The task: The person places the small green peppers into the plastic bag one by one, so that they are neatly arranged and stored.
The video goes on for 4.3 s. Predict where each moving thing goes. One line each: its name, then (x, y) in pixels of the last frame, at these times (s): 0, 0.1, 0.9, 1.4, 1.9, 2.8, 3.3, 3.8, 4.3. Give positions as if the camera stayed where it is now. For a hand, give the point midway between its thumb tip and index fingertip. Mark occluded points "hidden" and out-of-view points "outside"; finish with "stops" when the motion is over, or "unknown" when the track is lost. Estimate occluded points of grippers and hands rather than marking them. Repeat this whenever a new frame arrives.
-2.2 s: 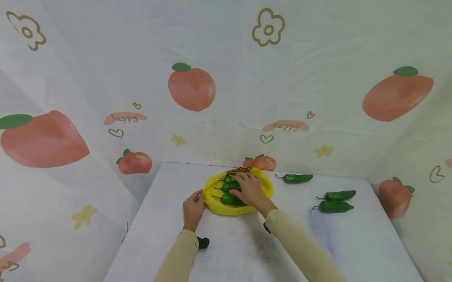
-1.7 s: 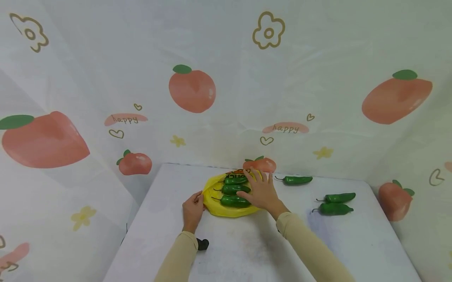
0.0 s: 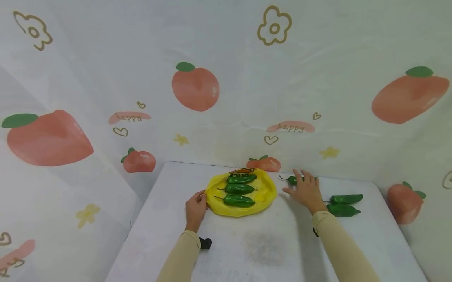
small green pepper: (299, 181) (299, 181) (299, 181) (300, 184) (299, 184) (292, 180) (286, 179) (276, 179) (267, 181)
right hand: (287, 181) (289, 180) (293, 182) (295, 185) (294, 186) (287, 181) (281, 179) (271, 178) (261, 180)

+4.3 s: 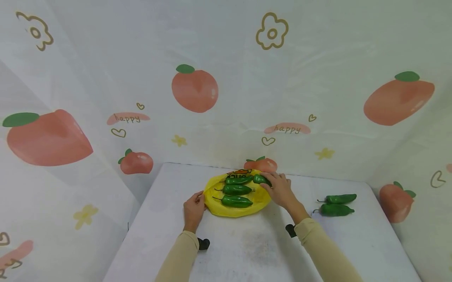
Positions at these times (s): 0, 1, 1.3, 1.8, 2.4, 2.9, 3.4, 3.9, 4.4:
small green pepper: (265, 181) (246, 179) (243, 180) (239, 180) stops
right hand: (259, 181) (241, 178) (238, 180) (232, 181) (230, 183) (229, 181) (230, 176) (236, 174) (244, 176)

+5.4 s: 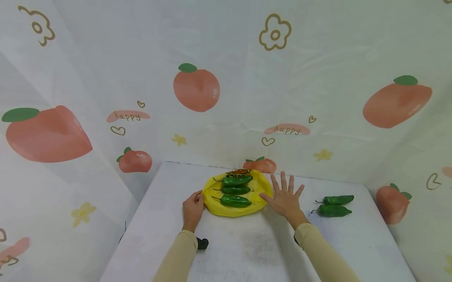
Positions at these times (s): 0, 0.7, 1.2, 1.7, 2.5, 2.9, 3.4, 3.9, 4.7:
small green pepper: (333, 211) (333, 211) (333, 211) (333, 211) (333, 210) (332, 211) (329, 212) (324, 213) (313, 206)
right hand: (265, 185) (283, 193) (296, 197) (311, 202) (326, 210) (327, 211) (325, 212) (320, 212) (308, 206)

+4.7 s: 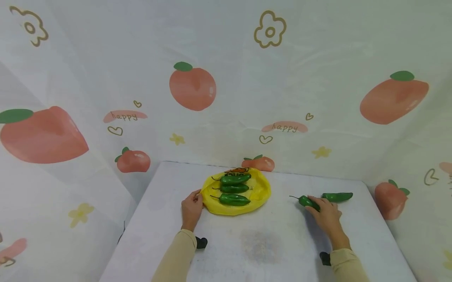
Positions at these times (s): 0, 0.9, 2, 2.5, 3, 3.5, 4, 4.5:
small green pepper: (311, 204) (295, 194) (273, 189) (260, 187) (249, 187) (239, 187) (233, 188) (233, 191)
right hand: (307, 204) (291, 193) (266, 189) (254, 188) (242, 188) (232, 188) (225, 189) (224, 191)

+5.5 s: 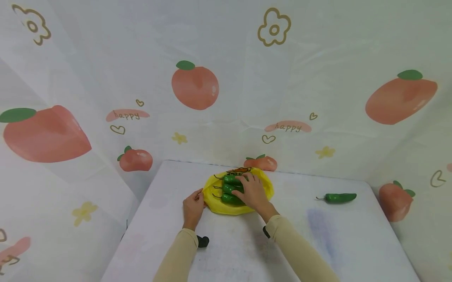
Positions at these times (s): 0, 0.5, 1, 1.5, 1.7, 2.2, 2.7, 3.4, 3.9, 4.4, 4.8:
right hand: (232, 186) (244, 184) (255, 187) (267, 187) (272, 187) (284, 189) (296, 191) (317, 193) (325, 195) unknown

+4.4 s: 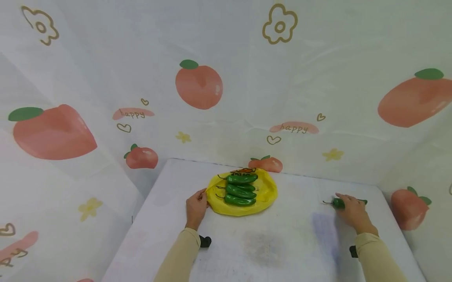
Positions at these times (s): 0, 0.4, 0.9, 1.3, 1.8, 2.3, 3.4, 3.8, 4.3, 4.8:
small green pepper: (345, 205) (342, 206) (333, 206) (325, 203) (315, 200) (308, 196) (282, 189) (271, 187) (255, 187) (245, 186)

